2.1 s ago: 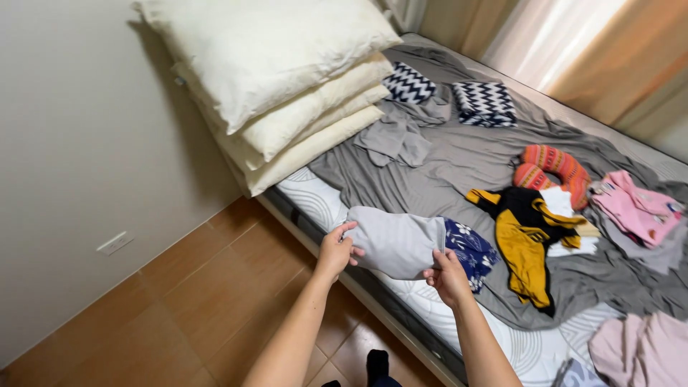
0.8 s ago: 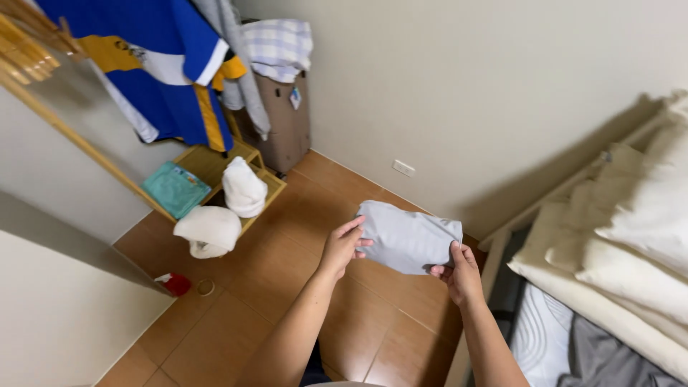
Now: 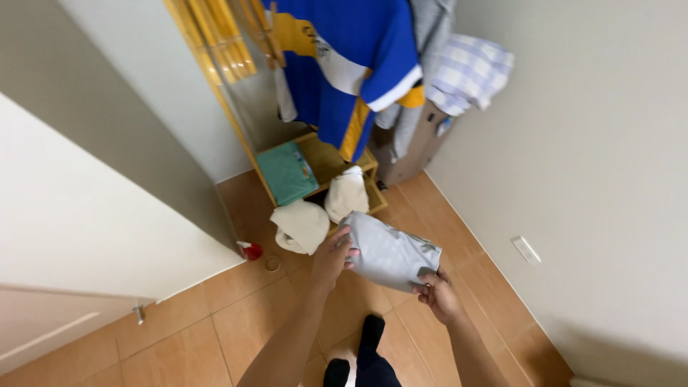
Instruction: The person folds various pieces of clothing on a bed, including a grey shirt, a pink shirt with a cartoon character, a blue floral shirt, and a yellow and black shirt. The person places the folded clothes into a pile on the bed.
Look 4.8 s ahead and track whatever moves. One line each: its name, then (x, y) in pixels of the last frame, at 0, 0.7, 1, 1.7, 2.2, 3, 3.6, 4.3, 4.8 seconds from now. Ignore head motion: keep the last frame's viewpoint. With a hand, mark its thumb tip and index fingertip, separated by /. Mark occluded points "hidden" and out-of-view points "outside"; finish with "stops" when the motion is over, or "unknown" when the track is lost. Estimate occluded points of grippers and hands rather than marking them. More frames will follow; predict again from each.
folded light grey cloth: (391, 253) (328, 168) (320, 177) (296, 170) (273, 131) (276, 114) (276, 114) hidden hidden
left hand: (349, 241)/(350, 229) (323, 175)/(330, 170) (307, 191)/(286, 181) (286, 181)/(285, 180) (275, 150)/(261, 138) (326, 150)/(327, 148) (421, 273)/(432, 274) outside outside
right hand: (424, 276)/(427, 264) (337, 198)/(336, 162) (328, 177)/(328, 175) (312, 169)/(315, 165) (293, 147)/(291, 137) (341, 166)/(336, 161) (424, 300)/(429, 292) outside outside

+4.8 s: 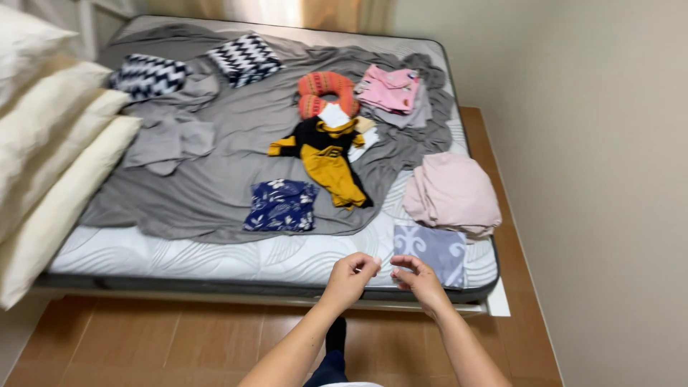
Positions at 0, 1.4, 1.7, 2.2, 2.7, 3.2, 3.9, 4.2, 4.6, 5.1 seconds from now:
left hand: (377, 263)/(377, 268) (465, 201)/(462, 202) (447, 202)/(446, 201) (462, 212)/(463, 209) (497, 215)/(494, 213) (592, 224)/(599, 226) (644, 174)/(643, 174) (604, 137)/(603, 137) (589, 99)/(587, 99) (551, 68)/(548, 69)
right hand: (396, 271)/(393, 262) (461, 201)/(452, 201) (459, 200)/(450, 202) (468, 208)/(459, 207) (501, 205)/(488, 207) (618, 219)/(600, 219) (678, 172)/(662, 175) (642, 129)/(629, 132) (595, 95)/(585, 97) (551, 66)/(543, 69)

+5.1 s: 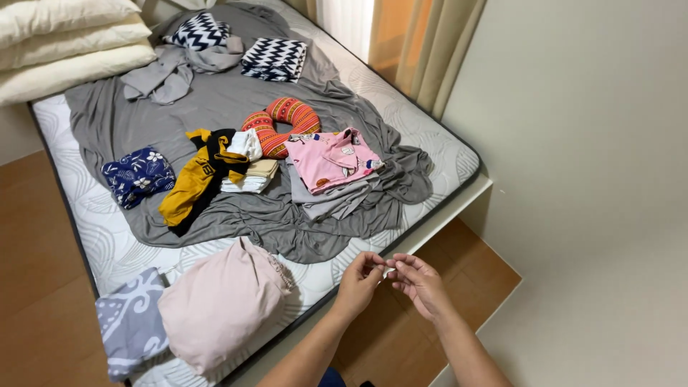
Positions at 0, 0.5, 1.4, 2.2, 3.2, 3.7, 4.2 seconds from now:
pink cartoon-print cloth: (332, 160) (332, 160) (330, 158) (334, 133) (339, 132) (353, 124) (347, 106)
left hand: (382, 266)/(381, 263) (371, 195)/(375, 191) (345, 154)/(331, 154) (359, 111)/(355, 114) (336, 104)/(338, 101) (354, 86)/(353, 76) (340, 90)/(335, 72)
right hand: (401, 266)/(396, 260) (403, 194)/(398, 192) (382, 142)/(376, 141) (375, 115)/(369, 112) (358, 102)/(356, 100) (360, 79)/(359, 78) (344, 41)/(344, 39)

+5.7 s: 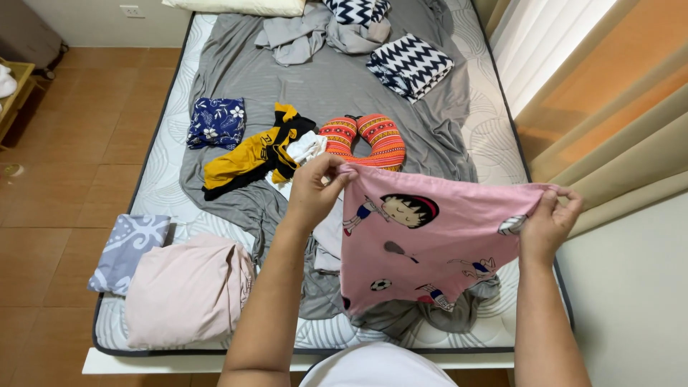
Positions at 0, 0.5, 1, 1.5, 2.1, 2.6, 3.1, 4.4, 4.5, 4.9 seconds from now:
pink cartoon-print cloth: (425, 239) (406, 252) (396, 263) (388, 254) (423, 249) (423, 230) (417, 226) (417, 235) (417, 233) (429, 234)
left hand: (353, 174)/(347, 169) (357, 206)/(359, 194) (410, 218)/(406, 215) (394, 188)/(391, 185) (357, 176)/(359, 183) (346, 214)/(343, 209) (342, 218)/(340, 204) (349, 226)/(342, 220) (355, 229)/(353, 231) (382, 224)/(379, 226)
right hand: (550, 190)/(554, 190) (464, 217)/(466, 216) (420, 235)/(419, 227) (423, 255)/(426, 247) (452, 213)/(455, 212) (392, 252)/(392, 248) (388, 277)/(392, 253) (463, 319)/(475, 314) (453, 316)/(459, 312) (465, 302)/(466, 301)

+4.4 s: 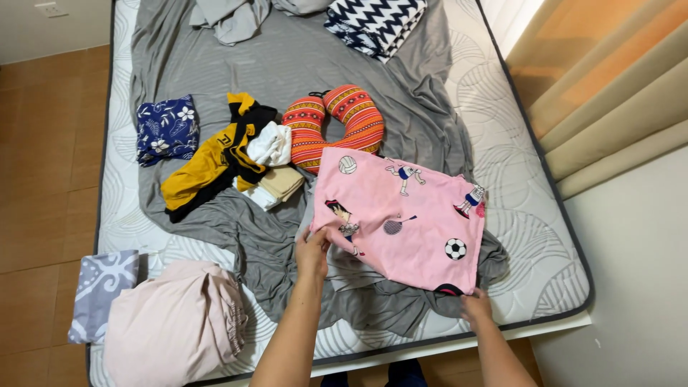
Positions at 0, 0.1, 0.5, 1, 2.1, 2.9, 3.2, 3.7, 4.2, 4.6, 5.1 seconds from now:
pink cartoon-print cloth: (400, 220) (400, 219) (409, 223) (440, 256) (384, 274) (376, 303) (383, 285) (374, 222) (364, 204) (368, 206) (380, 212)
left hand: (323, 228)/(315, 222) (330, 230)/(329, 233) (354, 225)/(352, 227) (433, 241)/(431, 236) (335, 300)/(328, 296) (335, 275)/(334, 247) (347, 239)/(346, 223) (333, 168)/(331, 167) (369, 243)/(367, 242) (373, 264)/(369, 251) (351, 266)/(354, 262)
right hand: (464, 295)/(475, 287) (452, 295)/(459, 288) (461, 285)/(462, 283) (465, 253)/(470, 240) (458, 217)/(458, 211) (468, 242)/(462, 242) (462, 231)/(454, 236) (422, 186)/(421, 179) (395, 248)/(397, 255) (402, 247)/(400, 241) (417, 271)/(418, 269)

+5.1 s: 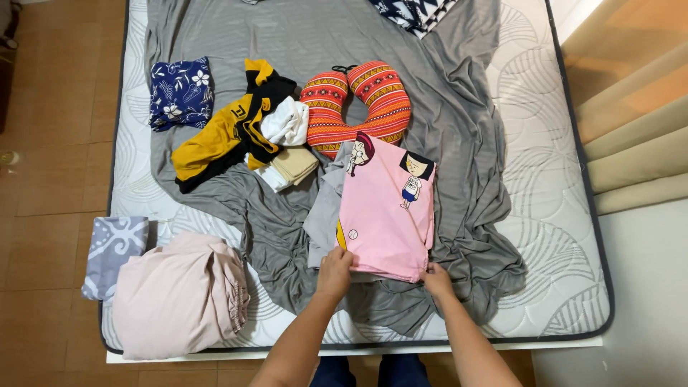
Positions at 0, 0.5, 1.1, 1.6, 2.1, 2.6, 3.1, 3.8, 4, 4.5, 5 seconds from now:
pink cartoon-print cloth: (387, 210) (389, 207) (382, 209) (378, 218) (382, 225) (381, 235) (393, 211) (384, 211) (386, 204) (391, 205) (392, 212)
left hand: (350, 266)/(352, 262) (342, 262)/(346, 257) (336, 259)/(325, 246) (338, 272)/(346, 264) (339, 237)/(334, 228) (352, 202)/(333, 193) (370, 146)/(356, 126) (373, 149)/(363, 143) (376, 139)/(359, 124) (383, 151)/(387, 144) (389, 167)/(398, 170)
right hand: (419, 270)/(420, 267) (432, 260)/(432, 255) (411, 261)/(437, 263) (405, 265)/(402, 268) (427, 253)/(426, 251) (409, 244)/(413, 247) (440, 178)/(450, 179) (428, 163)/(428, 160) (423, 162)/(433, 156) (424, 153)/(422, 160) (424, 179)/(405, 182)

